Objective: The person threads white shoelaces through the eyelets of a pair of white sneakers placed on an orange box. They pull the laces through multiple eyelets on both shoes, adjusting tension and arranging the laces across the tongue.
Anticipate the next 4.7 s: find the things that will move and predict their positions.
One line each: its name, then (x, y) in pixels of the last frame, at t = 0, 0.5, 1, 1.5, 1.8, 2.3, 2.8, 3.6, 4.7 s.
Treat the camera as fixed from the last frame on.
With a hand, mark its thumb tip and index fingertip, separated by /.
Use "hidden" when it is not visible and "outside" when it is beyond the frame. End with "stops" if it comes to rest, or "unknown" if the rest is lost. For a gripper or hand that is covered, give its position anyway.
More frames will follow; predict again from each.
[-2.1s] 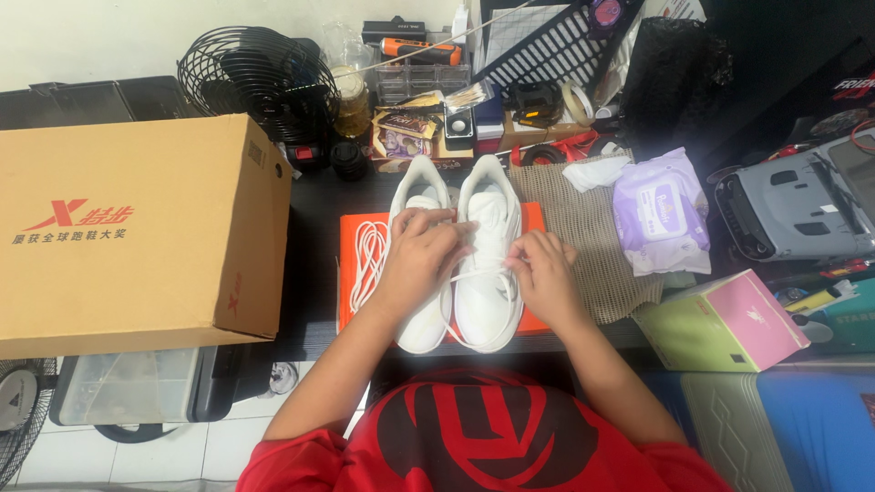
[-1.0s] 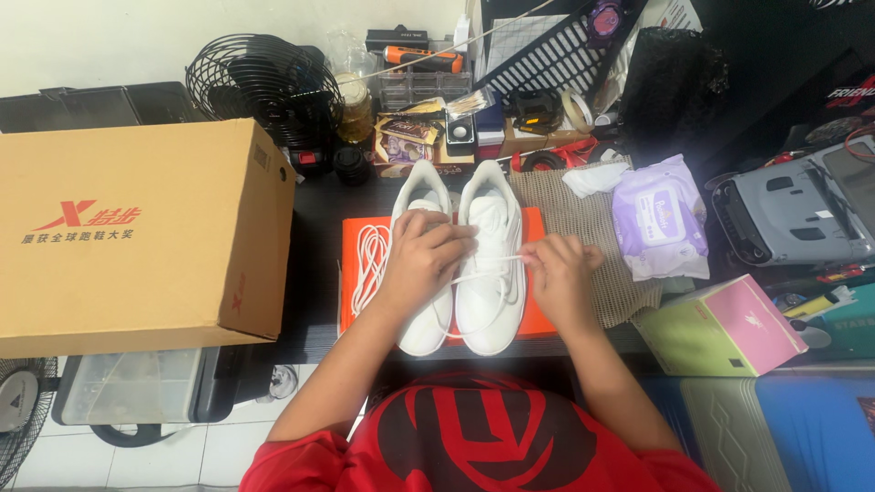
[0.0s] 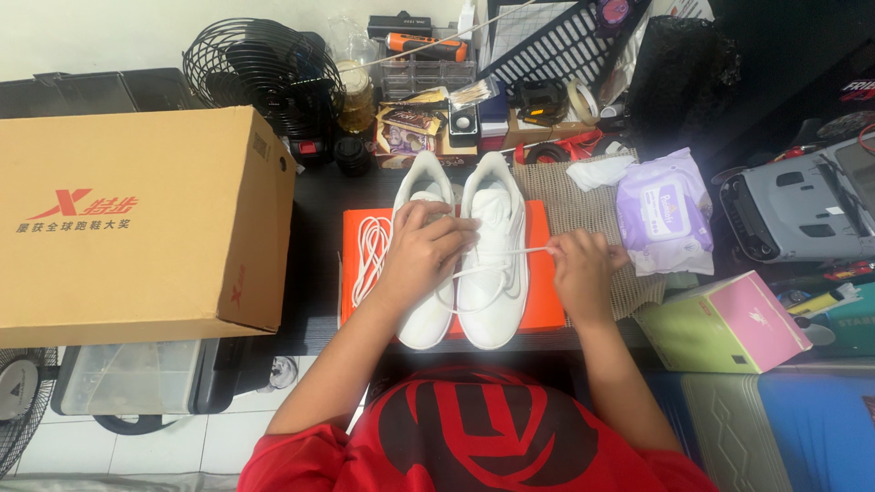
left hand: (464, 248)/(473, 239) (460, 249)/(469, 238) (463, 251)/(476, 240) (461, 253)/(472, 242) (459, 251)/(471, 240) (463, 252)/(470, 241) (465, 251)/(473, 241) (452, 285)/(444, 276) (479, 309)/(471, 257)
right hand: (552, 246)/(550, 248) (522, 255)/(526, 246) (506, 263)/(515, 262) (525, 252)/(524, 249) (535, 247)/(536, 248) (549, 242)/(550, 245) (557, 246)/(556, 248) (513, 257)/(523, 254) (523, 264)/(525, 237)

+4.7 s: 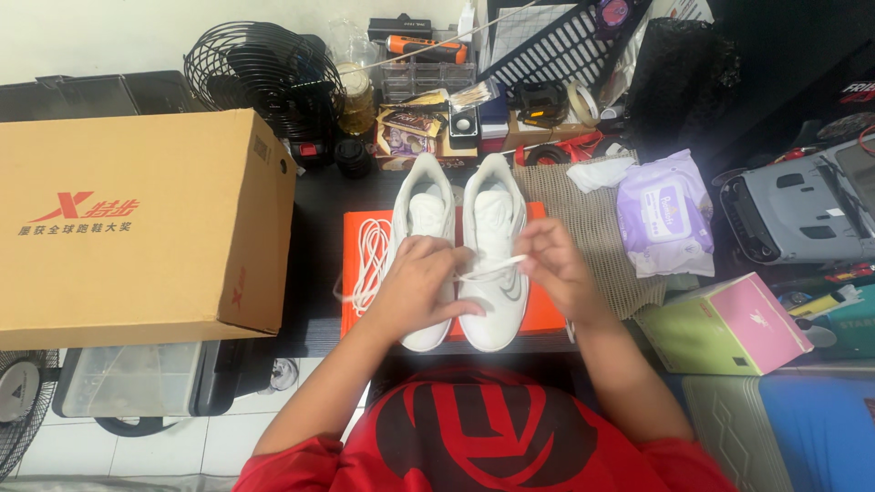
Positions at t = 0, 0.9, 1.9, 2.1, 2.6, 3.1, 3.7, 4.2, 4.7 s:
white shoelace: (487, 268) (474, 255) (491, 256) (493, 254) (496, 251) (495, 251) (482, 267) stops
left hand: (479, 309)/(471, 258) (359, 220)/(355, 221) (459, 259)/(477, 244) (457, 259)/(475, 244) (455, 259)/(475, 245) (452, 260)/(479, 239) (463, 267)/(471, 258) (460, 258)/(461, 249) (464, 262)/(466, 255)
right hand: (523, 264)/(525, 238) (516, 261)/(521, 252) (521, 248)/(526, 248) (530, 242)/(533, 240) (546, 235)/(548, 235) (545, 234)/(547, 232) (486, 281)/(492, 271) (499, 275)/(504, 272) (499, 275)/(503, 269)

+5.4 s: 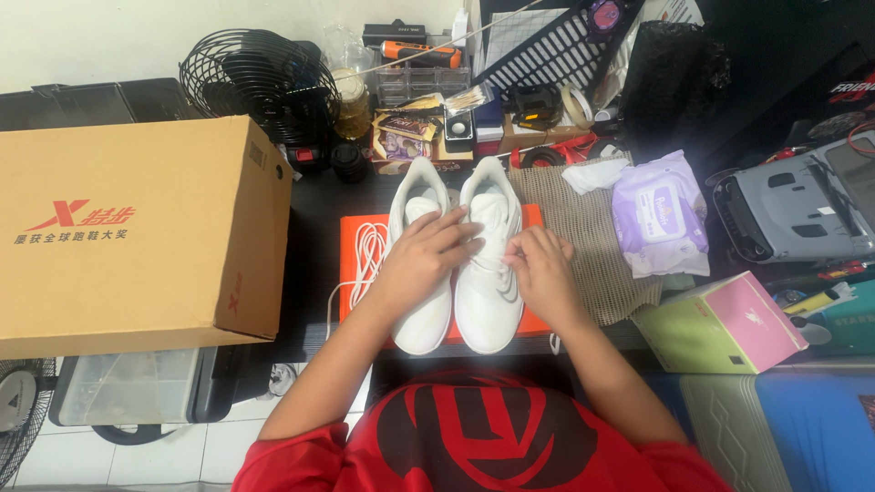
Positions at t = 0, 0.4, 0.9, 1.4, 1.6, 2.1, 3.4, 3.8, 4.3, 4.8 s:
left hand: (458, 262)/(478, 243) (458, 263)/(476, 244) (455, 263)/(473, 244) (456, 261)/(474, 243) (460, 259)/(474, 243) (461, 259)/(475, 244) (470, 277)/(471, 256) (468, 270)/(473, 258) (464, 268)/(475, 255) (455, 269)/(454, 254)
right hand: (504, 258)/(512, 252) (508, 253)/(511, 248) (518, 249)/(510, 244) (518, 248)/(517, 243) (516, 251)/(517, 243) (495, 279)/(499, 270) (497, 277)/(500, 273) (490, 277)/(494, 270) (486, 276)/(486, 272) (492, 272)/(497, 269)

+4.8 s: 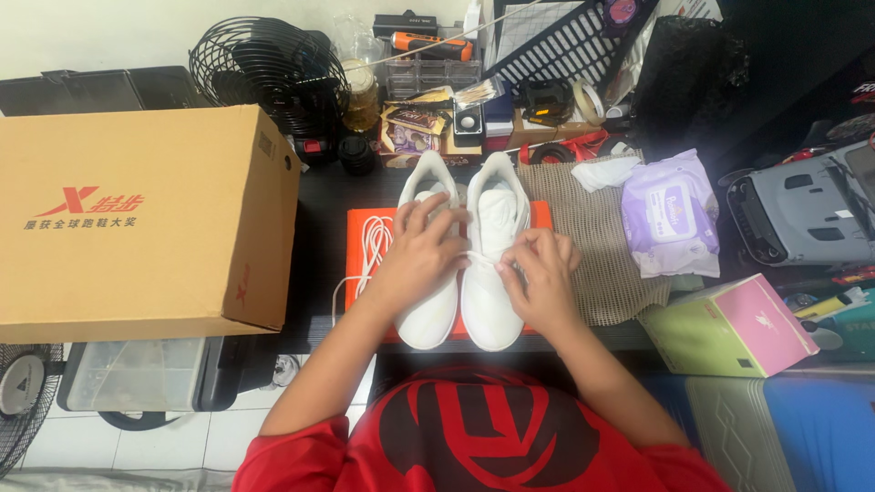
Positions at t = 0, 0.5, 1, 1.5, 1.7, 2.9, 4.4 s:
white shoelace: (485, 260) (487, 266) (493, 257) (494, 255) (495, 257) (511, 256) (493, 265)
left hand: (463, 264)/(461, 249) (475, 275)/(465, 260) (464, 255)/(483, 239) (463, 259)/(484, 239) (476, 266)/(479, 240) (461, 270)/(466, 259) (467, 271)/(464, 252)
right hand: (499, 268)/(505, 265) (507, 254)/(506, 243) (506, 247)/(509, 241) (516, 244)/(519, 239) (514, 251)/(520, 244) (696, 270)/(674, 282) (511, 259)/(515, 255)

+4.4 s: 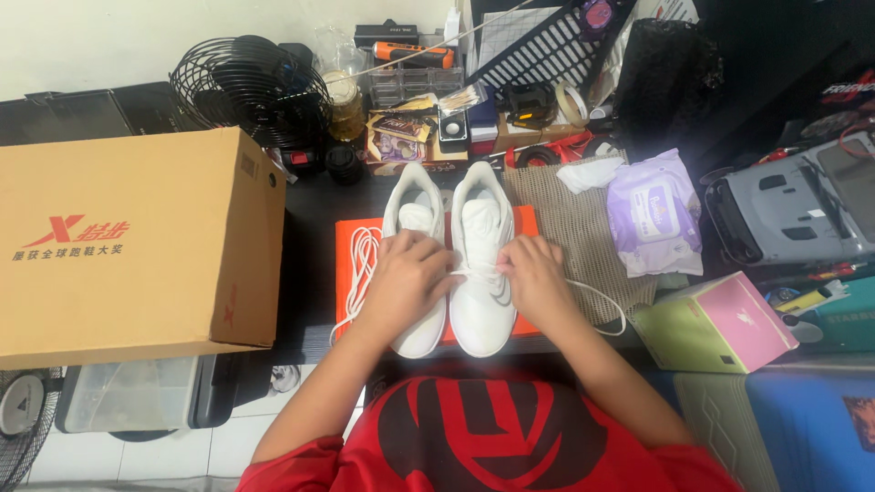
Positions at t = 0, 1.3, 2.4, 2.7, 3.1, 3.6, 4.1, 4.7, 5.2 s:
white shoelace: (481, 273) (479, 279) (464, 279) (467, 277) (465, 280) (461, 300) (470, 304) (482, 302) (495, 287)
left hand: (456, 281)/(451, 262) (446, 311)/(442, 310) (424, 294)/(410, 293) (424, 289)/(410, 288) (426, 292)/(412, 290) (427, 294)/(418, 289) (465, 316)/(458, 314) (448, 314)/(449, 319) (441, 315)/(444, 320)
right hand: (500, 266)/(503, 262) (533, 277)/(527, 263) (505, 265)/(501, 260) (505, 264)/(500, 259) (490, 275)/(487, 267) (474, 298)/(470, 296) (470, 311)/(472, 309) (507, 296)/(509, 302) (547, 262)/(539, 274)

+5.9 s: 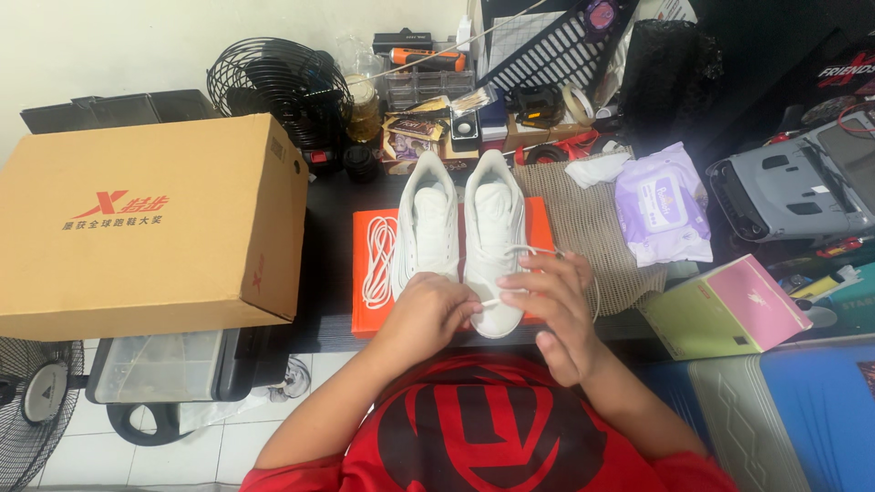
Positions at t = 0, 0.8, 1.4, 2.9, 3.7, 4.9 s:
white shoelace: (500, 277) (510, 263) (508, 279) (522, 270) (494, 286) (496, 272)
left hand: (476, 306)/(474, 311) (483, 307)/(473, 315) (463, 296)/(455, 303) (464, 294)/(458, 299) (466, 303)/(464, 300) (458, 294)/(462, 295)
right hand: (530, 324)/(504, 290) (497, 302)/(496, 301) (551, 266)/(547, 269) (568, 242)/(568, 232) (493, 298)/(495, 294) (481, 312)/(489, 309)

